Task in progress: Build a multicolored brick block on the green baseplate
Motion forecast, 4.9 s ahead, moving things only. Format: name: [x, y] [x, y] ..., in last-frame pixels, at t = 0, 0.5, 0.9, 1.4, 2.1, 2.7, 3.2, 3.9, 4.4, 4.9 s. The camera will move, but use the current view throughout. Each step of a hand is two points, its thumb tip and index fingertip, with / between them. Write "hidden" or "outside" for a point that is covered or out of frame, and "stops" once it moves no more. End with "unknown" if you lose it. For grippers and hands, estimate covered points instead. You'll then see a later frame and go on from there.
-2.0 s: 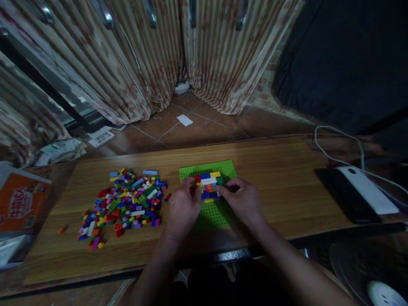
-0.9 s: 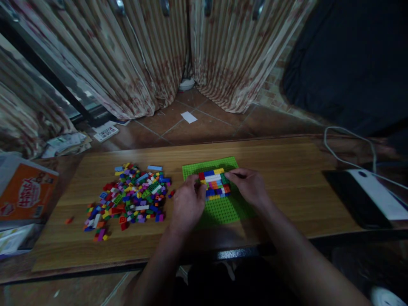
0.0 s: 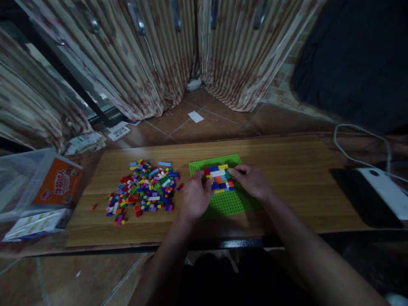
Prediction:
light blue long brick: [154, 173] [154, 173] [154, 173] [154, 173] hidden hidden hidden [213, 174] [216, 179] [215, 178]
left hand: [209, 180]/[207, 175] [207, 180]/[207, 178] [199, 179]/[200, 175] [144, 178]/[148, 172] [150, 180]/[154, 175] [156, 183]/[157, 179] [168, 170]/[166, 167] [212, 174]/[207, 176] [205, 177]/[204, 174] [209, 177]/[206, 174]
right hand: [229, 168]/[231, 177] [224, 174]/[228, 177] [224, 175]/[229, 176] unknown

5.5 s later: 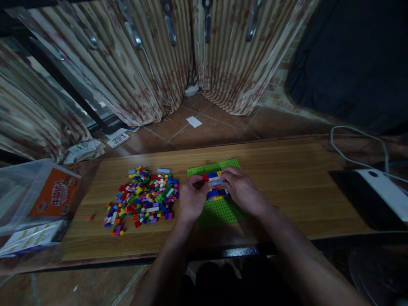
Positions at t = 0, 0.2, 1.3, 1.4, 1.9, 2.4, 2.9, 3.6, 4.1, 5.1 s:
light blue long brick: [164, 171] [164, 171] [164, 171] [164, 171] [164, 171] [164, 171] [182, 176] [218, 187] [226, 172] [214, 186]
left hand: [210, 183]/[206, 180] [209, 183]/[206, 180] [209, 182]/[204, 180] [208, 182]/[204, 179] [208, 182]/[204, 179] [187, 173]/[183, 170] [169, 172]/[164, 170] [212, 183]/[217, 174] [200, 173]/[202, 172] [207, 186]/[204, 181]
right hand: [223, 182]/[219, 186] [223, 182]/[219, 185] [223, 182]/[220, 181] [222, 181]/[221, 179] [219, 180]/[222, 177] [221, 178]/[222, 178] [225, 176]/[225, 176] [221, 181]/[215, 179] [230, 176]/[227, 176] [219, 185]/[219, 187]

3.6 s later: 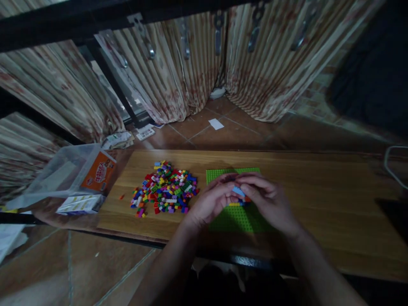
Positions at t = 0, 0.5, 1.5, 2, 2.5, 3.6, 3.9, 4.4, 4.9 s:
light blue long brick: [238, 191] [247, 179] [232, 190] [233, 190] [232, 190] [238, 194] [229, 193] hidden hidden
left hand: [234, 186]/[239, 178] [221, 175]/[223, 174] [225, 189]/[222, 183] [227, 190]/[222, 184] [227, 191]/[223, 185] [229, 194]/[223, 190] [216, 190]/[218, 187] [172, 186]/[182, 183] [193, 201]/[202, 197]
right hand: [242, 186]/[236, 183] [252, 183]/[249, 183] [238, 190]/[238, 192] [238, 189]/[241, 187] [237, 186]/[244, 190] [239, 190]/[244, 191] [228, 189]/[231, 189] [180, 172]/[181, 173] [176, 176]/[180, 178]

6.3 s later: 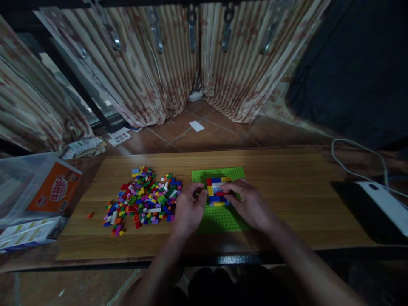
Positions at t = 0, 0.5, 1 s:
left hand: [205, 191]/[206, 187] [213, 191]/[208, 187] [213, 191]/[207, 185]
right hand: [226, 194]/[219, 193] [223, 194]/[212, 192] [237, 182]/[236, 178]

